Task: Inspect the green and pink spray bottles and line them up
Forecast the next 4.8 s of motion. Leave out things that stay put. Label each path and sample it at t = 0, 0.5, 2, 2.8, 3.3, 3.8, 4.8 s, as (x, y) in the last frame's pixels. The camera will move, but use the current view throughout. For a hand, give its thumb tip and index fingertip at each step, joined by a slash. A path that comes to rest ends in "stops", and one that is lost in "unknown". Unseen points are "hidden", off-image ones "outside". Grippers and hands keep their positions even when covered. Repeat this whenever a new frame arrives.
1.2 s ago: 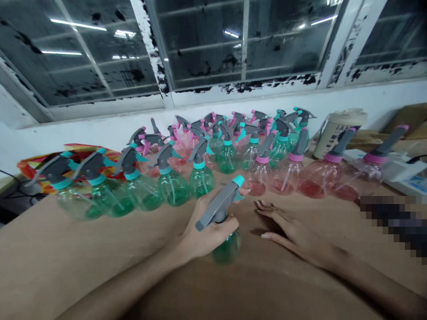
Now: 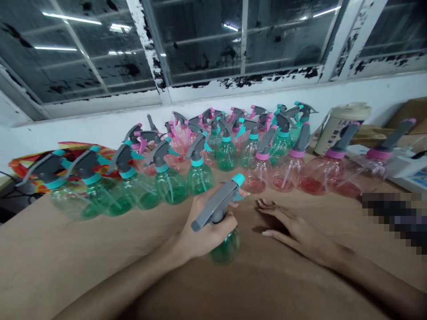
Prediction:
green spray bottle: (222, 230) (222, 231) hidden (225, 230) (228, 195) (229, 174) (228, 168)
right hand: (267, 233)/(258, 210) (267, 233)/(259, 208) (268, 233)/(260, 211) (223, 260)/(234, 208) (223, 204)/(237, 182) (223, 180)/(237, 166) (254, 168)/(271, 154)

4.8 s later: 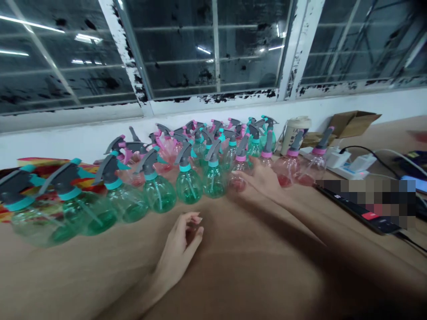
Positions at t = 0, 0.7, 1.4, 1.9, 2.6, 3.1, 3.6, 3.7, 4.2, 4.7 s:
pink spray bottle: (239, 170) (254, 197) (223, 232) (213, 223) (215, 219) stops
left hand: (199, 227)/(199, 218) (231, 218)/(226, 202) (224, 207)/(231, 188) (218, 211)/(232, 193) (219, 211)/(227, 205) (221, 211)/(230, 193) (220, 211)/(227, 202) (220, 211)/(228, 201) (221, 212)/(230, 196) (221, 212)/(229, 197)
right hand: (236, 170)/(248, 157) (245, 204)/(255, 191) (222, 244)/(228, 220) (249, 208)/(245, 197) (251, 212)/(246, 197) (252, 215)/(247, 198) stops

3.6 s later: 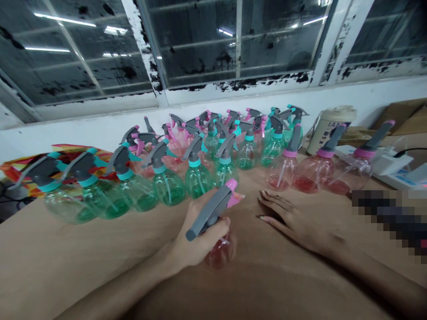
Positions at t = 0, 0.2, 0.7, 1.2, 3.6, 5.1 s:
pink spray bottle: (217, 236) (217, 235) (218, 234) (218, 235) (218, 234) (263, 188)
left hand: (227, 218)/(236, 208) (227, 218)/(237, 207) (227, 218)/(240, 201) (227, 219)/(239, 202) (226, 217)/(236, 209) (240, 235)/(238, 212)
right hand: (264, 219)/(259, 199) (264, 219)/(258, 199) (266, 220)/(259, 200) (265, 220)/(260, 199) (266, 221)/(260, 201) (254, 200)/(265, 179)

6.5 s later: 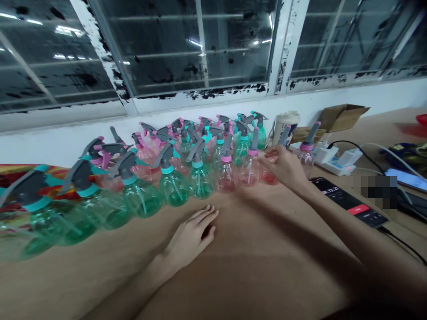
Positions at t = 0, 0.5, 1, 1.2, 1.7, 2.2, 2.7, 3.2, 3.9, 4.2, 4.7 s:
pink spray bottle: (251, 164) (252, 166) (257, 190) (247, 219) (192, 262) (194, 241) (196, 233) (197, 230) (200, 226) stops
left hand: (212, 228)/(220, 214) (203, 221)/(207, 211) (203, 223)/(206, 214) (218, 227)/(215, 209) (202, 224)/(205, 202) (205, 213)/(209, 209) (211, 207)/(211, 210) (209, 209)/(210, 210) (209, 204)/(211, 205) (210, 204)/(213, 199) (209, 205)/(215, 195)
right hand: (257, 158)/(265, 155) (249, 163)/(258, 159) (253, 184)/(262, 175) (240, 215)/(252, 199) (182, 290)/(192, 234) (231, 226)/(226, 206) (231, 221)/(229, 205) (234, 223)/(229, 205) (235, 228)/(229, 205) stops

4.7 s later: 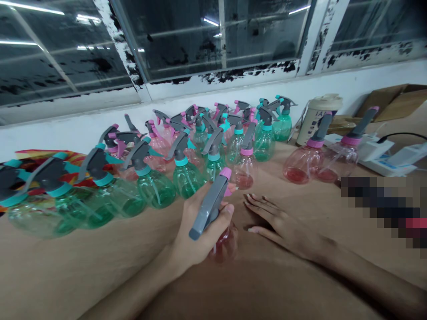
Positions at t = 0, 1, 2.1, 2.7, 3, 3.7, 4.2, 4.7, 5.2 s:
pink spray bottle: (220, 229) (221, 229) (219, 228) (220, 228) (219, 229) (220, 229) (223, 233) (282, 208) (283, 171)
left hand: (229, 205)/(236, 194) (230, 205)/(235, 196) (228, 204)/(229, 202) (230, 204)/(232, 198) (226, 203)/(230, 203) (229, 203)/(230, 201) (241, 209)/(236, 185) (250, 229)/(247, 200) (222, 223)/(228, 221)
right hand: (253, 230)/(244, 201) (252, 233)/(244, 203) (256, 230)/(245, 205) (257, 230)/(246, 206) (256, 230)/(245, 206) (253, 236)/(244, 202) (203, 277)/(212, 213) (276, 227)/(277, 192) (281, 180)/(289, 155)

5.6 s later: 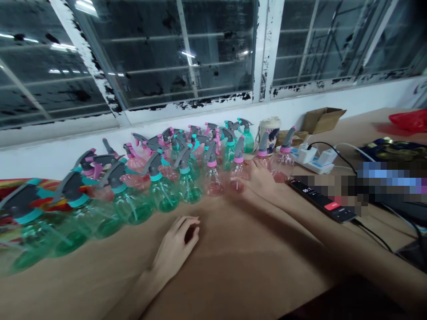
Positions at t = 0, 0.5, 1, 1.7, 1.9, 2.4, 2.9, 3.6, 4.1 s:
pink spray bottle: (261, 161) (261, 161) (262, 167) (209, 224) (181, 242) (173, 246) (172, 243) (175, 240) (174, 240)
left hand: (195, 229)/(200, 226) (195, 230)/(200, 227) (196, 230)/(200, 226) (203, 232)/(194, 202) (196, 228)/(189, 198) (182, 220)/(185, 211) (186, 214)/(185, 219) (183, 214)/(191, 210) (186, 211)/(189, 215)
right hand: (233, 175)/(242, 163) (255, 164)/(261, 158) (261, 167)/(268, 158) (201, 232)/(215, 211) (163, 266)/(185, 230) (216, 236)/(211, 217) (220, 233)/(214, 213) stops

